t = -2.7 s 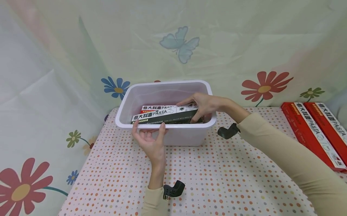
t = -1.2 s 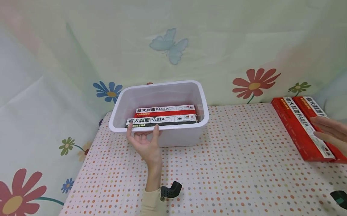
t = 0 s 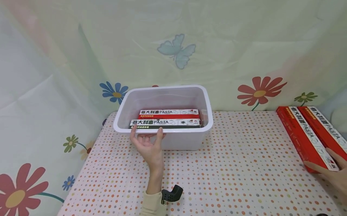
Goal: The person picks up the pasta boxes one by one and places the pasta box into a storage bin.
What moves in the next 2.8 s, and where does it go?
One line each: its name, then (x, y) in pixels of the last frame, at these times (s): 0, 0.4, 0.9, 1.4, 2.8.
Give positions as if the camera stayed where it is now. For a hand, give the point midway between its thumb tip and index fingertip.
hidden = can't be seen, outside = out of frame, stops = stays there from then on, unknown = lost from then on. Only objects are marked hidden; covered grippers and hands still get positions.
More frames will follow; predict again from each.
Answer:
red and white pasta box: (306, 138) (305, 138) (296, 139) (258, 112) hidden
right hand: (328, 159) (327, 158) (329, 154) (290, 122) unknown

